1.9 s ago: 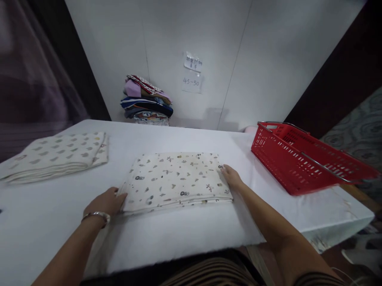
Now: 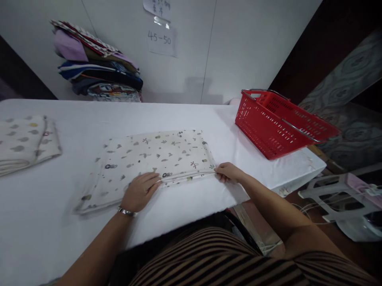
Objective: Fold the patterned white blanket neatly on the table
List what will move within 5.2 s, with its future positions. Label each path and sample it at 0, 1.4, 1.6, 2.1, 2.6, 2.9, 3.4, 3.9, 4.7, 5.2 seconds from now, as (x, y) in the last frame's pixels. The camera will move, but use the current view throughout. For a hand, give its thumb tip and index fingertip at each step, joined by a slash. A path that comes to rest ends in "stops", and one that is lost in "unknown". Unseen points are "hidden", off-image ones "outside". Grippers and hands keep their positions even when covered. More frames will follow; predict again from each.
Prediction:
left hand: (159, 183)/(162, 180) (161, 188)/(162, 182) (163, 187)/(166, 180) (168, 184)/(170, 183) (172, 183)/(174, 183) (172, 184)/(173, 186) (174, 185)/(175, 183) (173, 180)/(174, 180) (192, 178)/(193, 179) (193, 179)/(194, 182)
right hand: (214, 170)/(218, 174) (218, 172)/(219, 167) (211, 172)/(208, 170) (201, 176)/(198, 176) (199, 178)/(196, 176) (201, 178)/(197, 178) (200, 179)/(197, 178) (200, 174)/(196, 175) (199, 175)/(196, 175) (199, 178)/(194, 177)

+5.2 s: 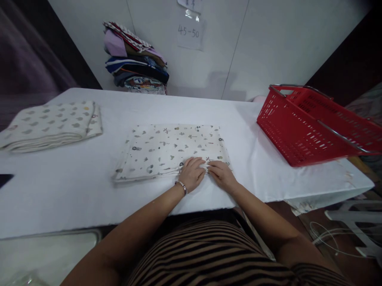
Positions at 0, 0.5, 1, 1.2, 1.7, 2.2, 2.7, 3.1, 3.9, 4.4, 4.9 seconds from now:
left hand: (205, 171)/(205, 174) (203, 171)/(205, 170) (205, 171)/(205, 169) (205, 170)/(205, 169) (205, 171)/(205, 171) (205, 169)/(205, 170) (205, 170)/(205, 170) (206, 173)/(207, 169) (213, 171)/(211, 170) (217, 170)/(216, 169) (215, 169)/(215, 171)
right hand: (210, 171)/(206, 169) (211, 170)/(207, 169) (211, 171)/(207, 169) (216, 172)/(213, 167) (226, 170)/(223, 169) (223, 174)/(220, 173) (220, 171)/(217, 171) (223, 172)/(220, 172) stops

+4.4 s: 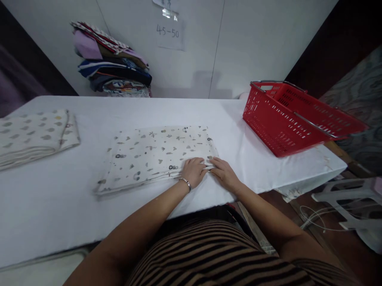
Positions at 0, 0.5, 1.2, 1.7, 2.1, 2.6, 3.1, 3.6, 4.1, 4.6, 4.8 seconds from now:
right hand: (212, 172)/(209, 171) (214, 171)/(211, 172) (214, 171)/(210, 172) (214, 171)/(210, 171) (214, 171)/(210, 172) (215, 171)/(211, 167) (216, 171)/(213, 166) (217, 170)/(215, 168) (220, 170)/(218, 170) (215, 173)/(212, 169) (215, 172)/(212, 169)

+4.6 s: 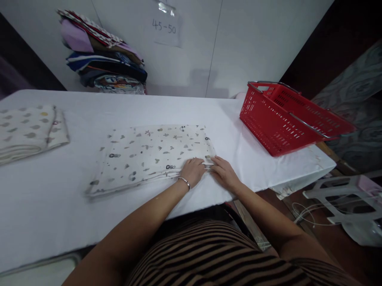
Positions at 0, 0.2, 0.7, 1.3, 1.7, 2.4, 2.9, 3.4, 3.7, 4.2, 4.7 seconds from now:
left hand: (206, 169)/(205, 170) (206, 169)/(205, 169) (203, 168)/(202, 170) (194, 164)/(197, 162) (196, 169)/(199, 171) (195, 166)/(196, 168) (200, 172)/(197, 172) (188, 170)/(191, 170) (181, 171)/(184, 171) stops
right hand: (213, 172)/(210, 169) (213, 172)/(210, 169) (214, 172)/(210, 170) (208, 169)/(205, 169) (208, 167)/(206, 168) (208, 164)/(208, 167) (208, 165)/(206, 166) (208, 166)/(206, 166) (208, 166)/(206, 166) (198, 169)/(197, 169) (196, 166)/(196, 168)

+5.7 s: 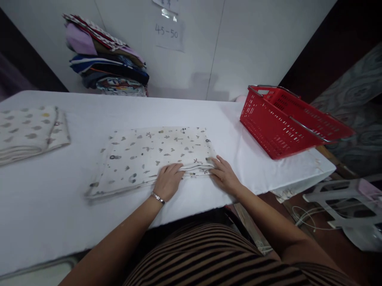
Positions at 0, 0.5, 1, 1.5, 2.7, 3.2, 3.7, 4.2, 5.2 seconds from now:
left hand: (181, 175)/(185, 174) (181, 174)/(185, 172) (195, 174)/(196, 174) (198, 171)/(198, 172) (198, 170)/(198, 171) (198, 170)/(198, 171) (198, 171)/(199, 172) (198, 172)/(199, 173) (199, 171)/(201, 168)
right hand: (213, 175)/(209, 172) (212, 173)/(208, 172) (211, 170)/(208, 172) (212, 173)/(209, 170) (220, 173)/(216, 170) stops

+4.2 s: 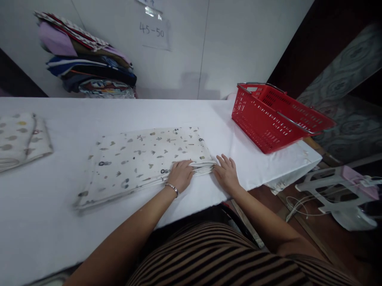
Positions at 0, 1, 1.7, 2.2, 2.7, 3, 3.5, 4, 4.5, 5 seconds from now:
left hand: (193, 172)/(194, 173) (194, 171)/(195, 168) (189, 164)/(186, 153) unknown

